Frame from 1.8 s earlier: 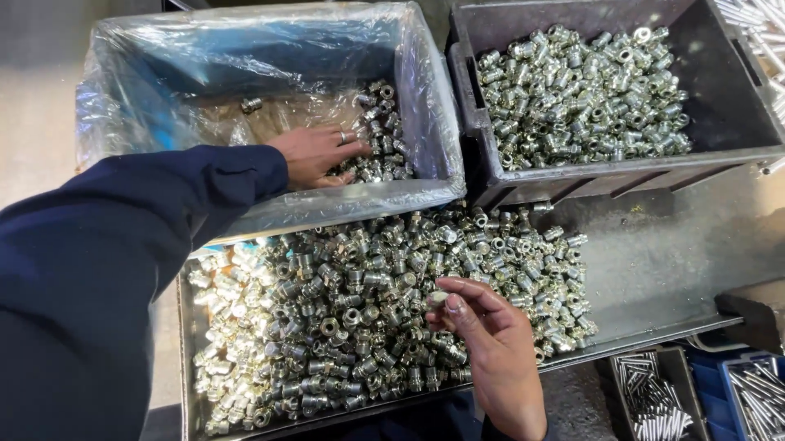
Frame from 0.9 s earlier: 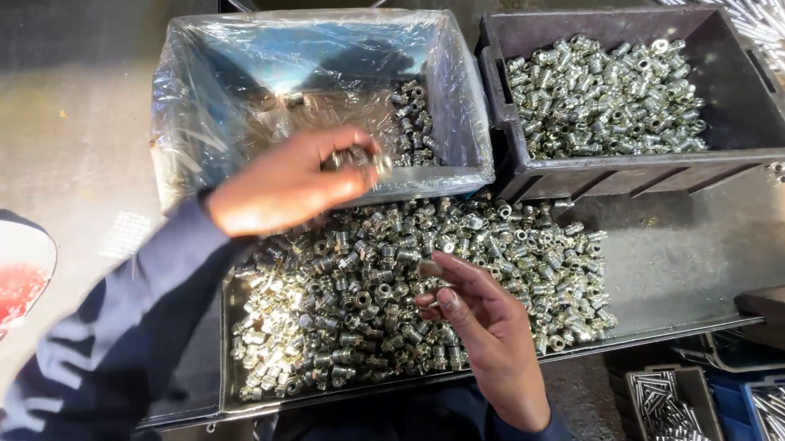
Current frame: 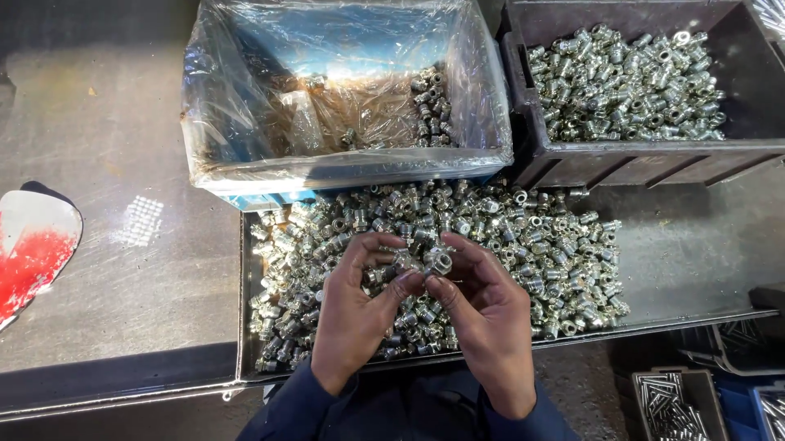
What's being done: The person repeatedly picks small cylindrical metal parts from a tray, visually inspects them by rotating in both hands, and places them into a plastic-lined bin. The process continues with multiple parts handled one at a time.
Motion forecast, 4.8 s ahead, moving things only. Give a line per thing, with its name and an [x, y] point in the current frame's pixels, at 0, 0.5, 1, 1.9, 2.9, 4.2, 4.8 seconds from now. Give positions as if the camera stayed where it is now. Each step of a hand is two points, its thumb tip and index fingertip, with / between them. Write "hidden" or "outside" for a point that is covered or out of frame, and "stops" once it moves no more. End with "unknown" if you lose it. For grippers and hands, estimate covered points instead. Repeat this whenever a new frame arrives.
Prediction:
silver threaded metal fitting: [440, 260] [437, 273] [429, 270] [418, 266] [405, 237] [425, 267] [423, 261]
handful of silver metal fittings: [404, 263] [398, 282] [395, 277] [381, 275] [382, 245] [398, 272] [400, 265]
left hand: [422, 279]/[404, 246] [428, 301]/[404, 249] [403, 281]/[408, 253] [389, 283]/[399, 254] [374, 243]/[385, 229] [417, 296]/[404, 243] [395, 278]/[398, 241]
right hand: [431, 283]/[442, 237] [429, 292]/[439, 258] [434, 290]/[434, 252] [415, 286]/[419, 243] [415, 251]/[409, 222] [416, 285]/[423, 251] [422, 285]/[427, 240]

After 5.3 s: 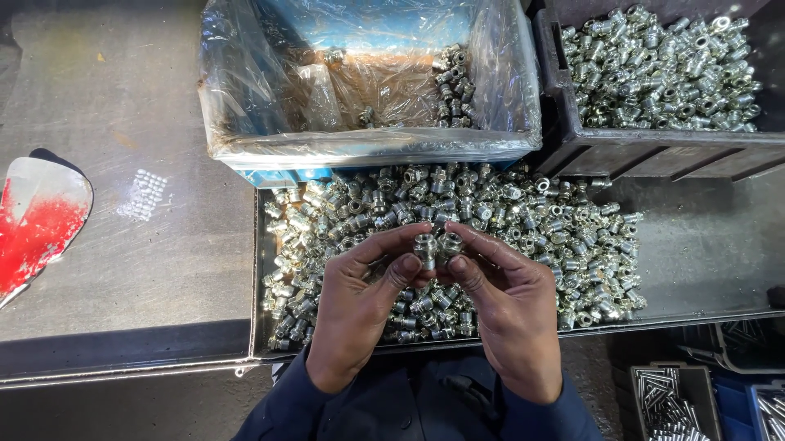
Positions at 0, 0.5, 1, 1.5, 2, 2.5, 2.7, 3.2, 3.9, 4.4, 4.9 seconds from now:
silver threaded metal fitting: [450, 245] [447, 246] [446, 240] [455, 242] [464, 243] [501, 234] [486, 226] [473, 228] [464, 233] [474, 203] [434, 233]
handful of silver metal fittings: hidden hidden hidden hidden hidden hidden hidden hidden hidden [381, 127] [409, 253]
left hand: [421, 261]/[426, 227] [428, 268]/[428, 229] [418, 251]/[424, 221] [409, 222]/[392, 167] [373, 110]/[400, 69] [382, 113]/[392, 108] [420, 137]/[425, 126] [428, 142]/[420, 143] [413, 155]/[422, 155] [421, 103]/[415, 96] [442, 226]/[467, 218]
right hand: [452, 264]/[453, 226] [446, 268]/[448, 227] [449, 260]/[448, 221] [404, 273]/[408, 232] [454, 254]/[470, 237] [480, 247]/[487, 214] [489, 240]/[487, 209] [477, 240]/[470, 212] [474, 245]/[465, 215] [498, 233]/[488, 195] [434, 250]/[429, 214]

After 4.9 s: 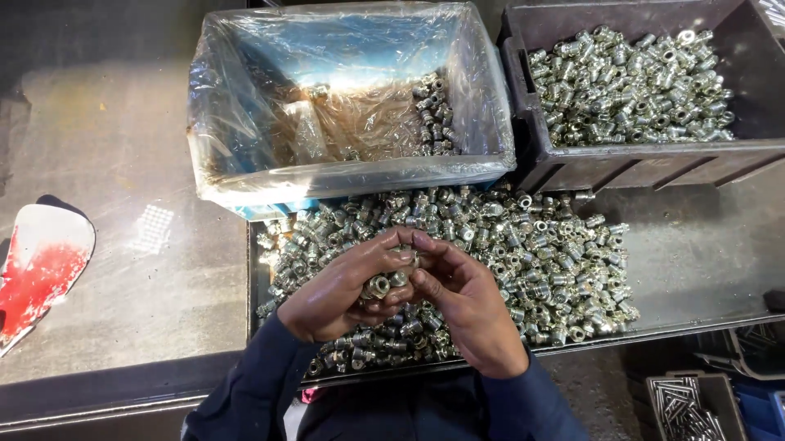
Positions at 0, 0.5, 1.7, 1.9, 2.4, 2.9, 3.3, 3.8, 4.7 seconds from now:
silver threaded metal fitting: [413, 258] [433, 251] [421, 271] [425, 270] [425, 267] [426, 271] [423, 267] [399, 243] [423, 270]
handful of silver metal fittings: [385, 282] [384, 265] [389, 274] [399, 273] [402, 271] [405, 275] [400, 270] [353, 260] [396, 282]
left hand: [413, 254]/[441, 243] [406, 272]/[414, 235] [414, 294]/[408, 263] [407, 286]/[405, 258] [406, 289]/[407, 253] [405, 288]/[411, 259] [394, 271]/[403, 251] [337, 231]/[357, 225] [421, 302]/[409, 247]
right hand: [413, 276]/[409, 240] [435, 267]/[429, 231] [420, 294]/[422, 254] [432, 285]/[429, 251] [426, 288]/[428, 249] [431, 289]/[429, 251] [430, 281]/[427, 244] [395, 273]/[399, 228] [422, 288]/[424, 252]

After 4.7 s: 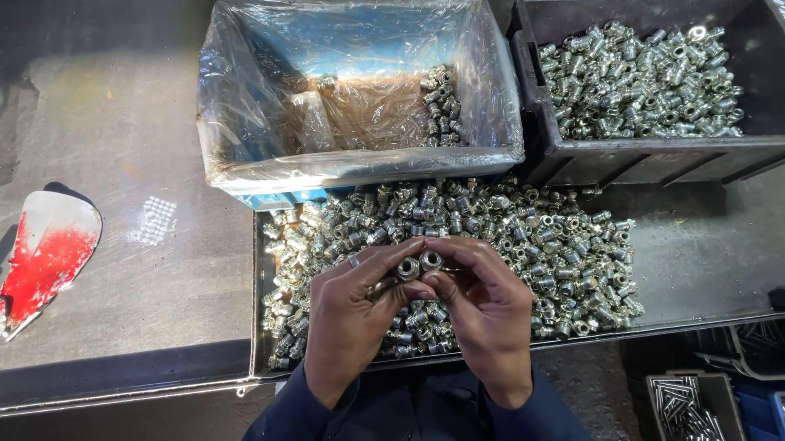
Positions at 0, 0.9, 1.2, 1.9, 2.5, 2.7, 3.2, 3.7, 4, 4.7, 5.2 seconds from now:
silver threaded metal fitting: [430, 261] [430, 258] [429, 258] [428, 256] [425, 267] [424, 271] [491, 266] [488, 245] [486, 243] [477, 247] [469, 251]
handful of silver metal fittings: [439, 86] [439, 86] [439, 86] [439, 86] [439, 86] [439, 86] [439, 94] [434, 110] [433, 109] [401, 95] [416, 270]
left hand: [428, 293]/[418, 238] [414, 281]/[411, 237] [409, 280]/[411, 241] [406, 275]/[408, 242] [426, 264]/[420, 190] [464, 252]/[458, 175] [442, 114]/[449, 70] [447, 123]/[444, 83] [449, 119]/[443, 83] [424, 106]/[419, 110] [440, 266]/[450, 266]
right hand: [429, 279]/[432, 243] [428, 284]/[431, 241] [431, 285]/[435, 241] [428, 281]/[432, 237] [402, 282]/[391, 250] [418, 276]/[413, 262] [479, 276]/[478, 250] [497, 248]/[487, 231] [492, 250]/[486, 230] [486, 258]/[478, 231] [433, 282]/[433, 234]

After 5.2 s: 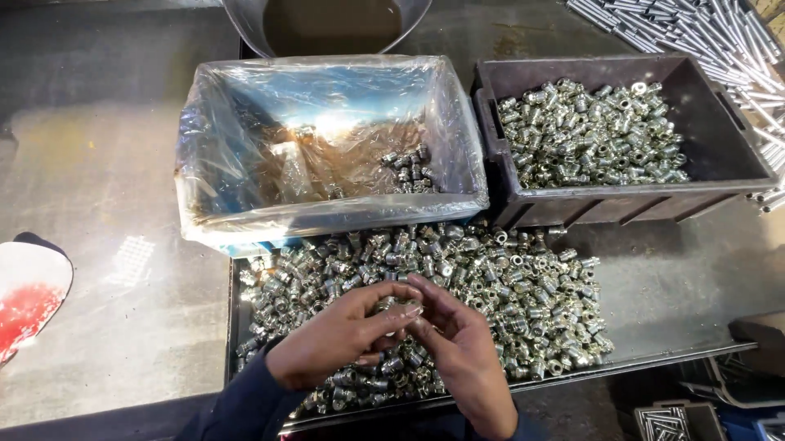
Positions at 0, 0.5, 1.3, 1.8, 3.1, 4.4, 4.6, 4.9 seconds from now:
silver threaded metal fitting: [444, 293] [434, 299] [428, 308] [431, 307] [412, 301] [412, 312] stops
handful of silver metal fittings: [392, 314] [404, 312] [407, 314] [409, 312] [390, 303] [387, 316] [393, 318] [393, 313]
left hand: [415, 309]/[426, 308] [413, 321]/[419, 296] [416, 335]/[413, 301] [407, 323]/[411, 291] [384, 310]/[391, 281] [401, 334]/[392, 297] [408, 342]/[392, 294] [389, 326]/[394, 291]
right hand: [408, 325]/[409, 277] [430, 321]/[435, 280] [430, 329]/[432, 293] [431, 329]/[435, 290] [421, 313]/[416, 280] [404, 334]/[409, 295] [407, 337]/[416, 295] [418, 332]/[422, 288]

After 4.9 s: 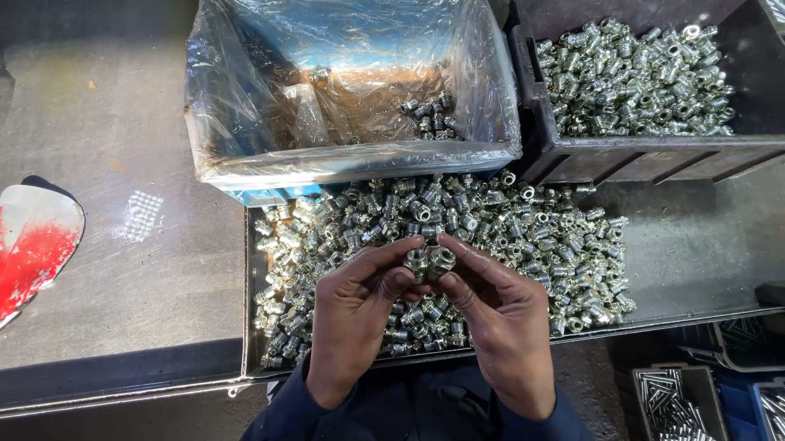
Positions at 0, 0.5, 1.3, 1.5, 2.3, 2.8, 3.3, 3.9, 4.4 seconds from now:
silver threaded metal fitting: [442, 261] [445, 258] [441, 259] [442, 259] [462, 230] [524, 250] [497, 249] [496, 259] [452, 251]
handful of silver metal fittings: [430, 113] [430, 113] [430, 113] [430, 113] [430, 113] [436, 117] [431, 138] [410, 141] [403, 227]
left hand: [413, 275]/[418, 240] [421, 279]/[424, 241] [410, 267]/[419, 238] [416, 270]/[420, 241] [413, 159]/[417, 152] [438, 146]/[443, 93] [435, 147]/[426, 129] [412, 151]/[415, 149] [436, 235]/[437, 239]
right hand: [442, 283]/[446, 239] [443, 281]/[448, 238] [445, 276]/[445, 237] [441, 282]/[443, 237] [478, 240]/[472, 207] [543, 258]/[534, 237] [515, 252]/[504, 233] [515, 267]/[503, 247] [464, 281]/[457, 239]

